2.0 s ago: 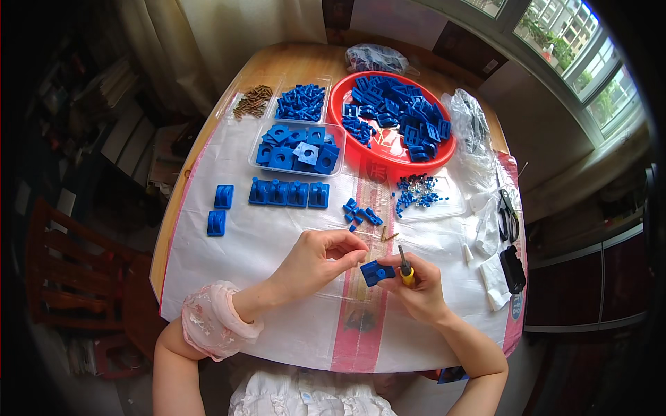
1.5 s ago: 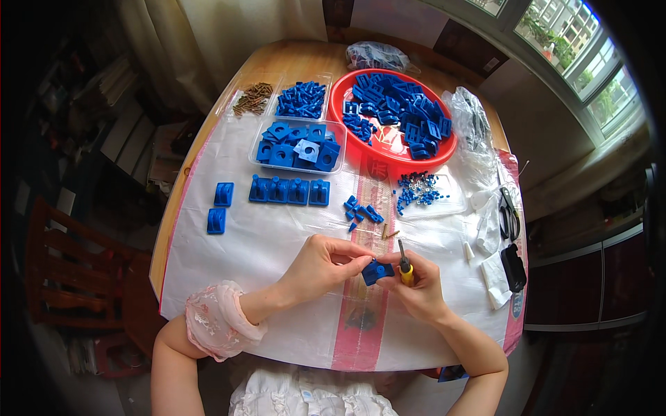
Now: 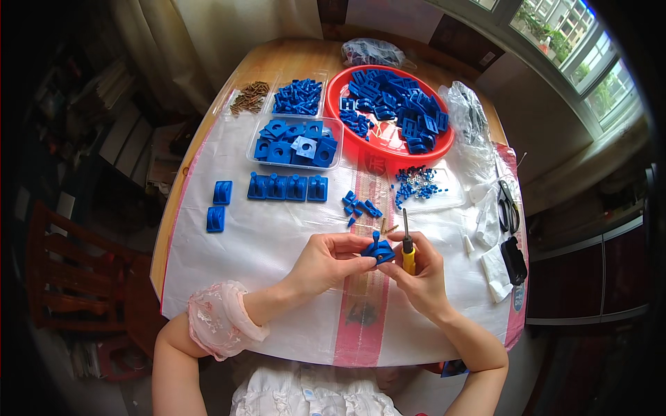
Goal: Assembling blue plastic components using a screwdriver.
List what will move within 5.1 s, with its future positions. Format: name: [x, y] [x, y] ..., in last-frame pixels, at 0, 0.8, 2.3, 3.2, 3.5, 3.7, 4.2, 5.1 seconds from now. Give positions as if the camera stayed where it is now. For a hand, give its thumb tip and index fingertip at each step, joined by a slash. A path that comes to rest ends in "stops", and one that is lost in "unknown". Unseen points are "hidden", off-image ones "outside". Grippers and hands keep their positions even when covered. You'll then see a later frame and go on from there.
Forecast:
yellow-handled screwdriver: [408, 245] [394, 243] [388, 247] [387, 244] [385, 243] [385, 242] [382, 241] [379, 240]
blue plastic assembly with lever: [379, 252] [351, 207] [349, 209] [346, 206] [344, 203] [341, 202] stops
left hand: [370, 262]/[374, 243] [347, 219]/[344, 200] [349, 223]/[347, 201] [345, 219]/[344, 198] [343, 216]/[340, 196] [341, 216]/[338, 196] [341, 216]/[338, 193] [338, 214]/[334, 191]
right hand: [382, 265]/[391, 242] [402, 256]/[407, 237] [393, 258]/[398, 252] [391, 260]/[397, 248] [391, 263]/[401, 250] [396, 256]/[400, 251] [392, 261]/[402, 248] [386, 262]/[400, 253]

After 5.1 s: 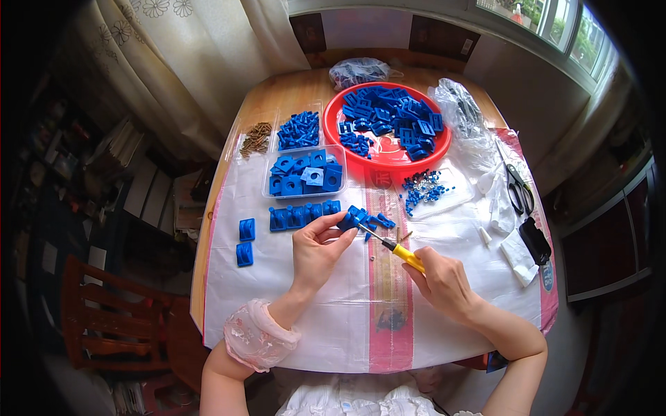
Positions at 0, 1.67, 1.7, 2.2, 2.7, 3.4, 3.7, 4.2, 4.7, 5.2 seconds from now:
right hand: [406, 268]/[418, 257] [411, 262]/[416, 248] [411, 261]/[415, 247] [408, 264]/[414, 252] [414, 259]/[416, 253] [407, 263]/[405, 258] [417, 256]/[401, 274] [413, 260]/[421, 250] [419, 251]/[404, 254] [410, 267]/[422, 257]

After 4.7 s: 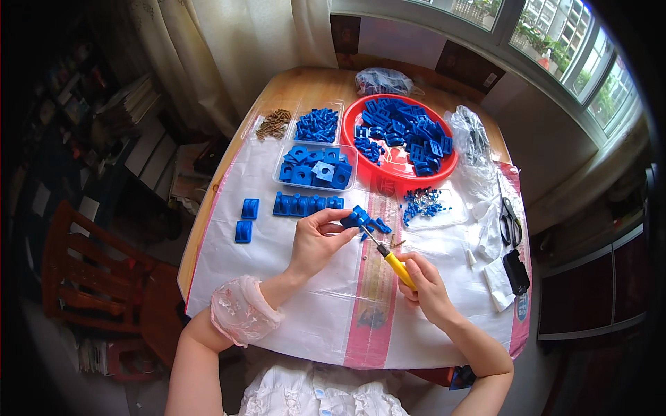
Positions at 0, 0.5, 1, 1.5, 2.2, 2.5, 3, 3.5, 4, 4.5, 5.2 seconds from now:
yellow-handled screwdriver: [389, 257] [391, 253] [391, 256] [397, 255] [392, 261] [393, 262] [393, 264] [403, 254] [410, 255] [403, 267] [403, 267]
blue plastic assembly with lever: [354, 219] [354, 219] [356, 219] [358, 224] [358, 226] [359, 227] [359, 228] [358, 235] [364, 243] [362, 248] [361, 247]
left hand: [355, 231]/[352, 213] [357, 230]/[353, 213] [359, 233]/[354, 213] [361, 237]/[355, 218] [360, 239]/[354, 222] [361, 241]/[356, 225] [360, 241]/[356, 225] [365, 247]/[369, 223] [365, 245]/[376, 233] stops
right hand: [409, 259]/[394, 260] [397, 273]/[410, 266] [398, 270]/[400, 273] [401, 267]/[410, 255] [400, 267]/[387, 278] [403, 265]/[386, 281] [404, 268]/[387, 281] [407, 265]/[416, 259] [414, 261]/[420, 254] [404, 275]/[412, 266] [404, 270]/[409, 271]

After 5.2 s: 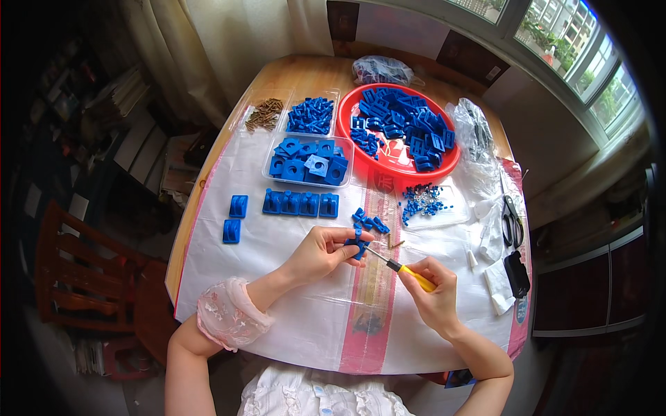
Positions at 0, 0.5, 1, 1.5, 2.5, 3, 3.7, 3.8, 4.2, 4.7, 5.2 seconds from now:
yellow-handled screwdriver: [401, 269] [400, 268] [403, 263] [413, 265] [407, 288] [399, 265] [398, 267] [399, 267] stops
blue plastic assembly with lever: [356, 248] [356, 246] [360, 241] [372, 263] [382, 284] [359, 235] [358, 239] [358, 239] [359, 244] stops
left hand: [359, 250]/[371, 237] [356, 249]/[370, 235] [360, 242]/[373, 230] [371, 275]/[382, 254] [383, 292]/[391, 275] [351, 229]/[362, 221] [354, 232]/[363, 231] [354, 233]/[363, 231] [357, 240]/[365, 237] stops
right hand: [402, 273]/[407, 274] [402, 272]/[406, 274] [412, 259]/[412, 271] [398, 276]/[406, 256] [389, 288]/[395, 275] [400, 275]/[409, 266] [401, 278]/[407, 267] [402, 277]/[408, 267] [408, 272]/[410, 261] [404, 281]/[407, 273] [405, 276]/[412, 267]

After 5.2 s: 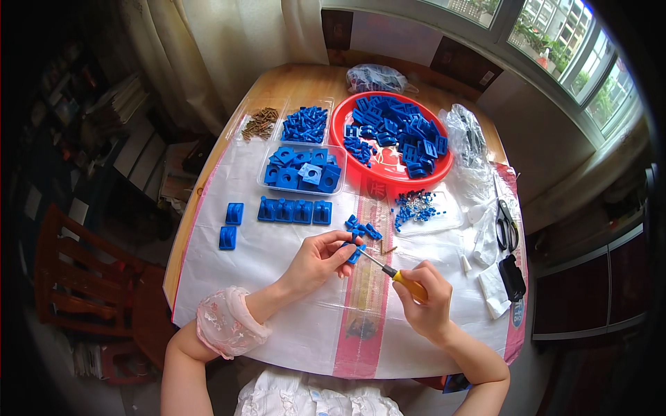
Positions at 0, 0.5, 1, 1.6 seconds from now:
yellow-handled screwdriver: [395, 275] [401, 265] [407, 281] [386, 311]
blue plastic assembly with lever: [354, 252] [364, 262] [374, 283] [373, 287]
left hand: [354, 249]/[361, 242] [366, 277]/[373, 250] [374, 301]/[382, 277] [375, 303]/[384, 279]
right hand: [398, 281]/[405, 272] [400, 276]/[399, 249] [385, 287]/[390, 279] [384, 303]/[381, 292]

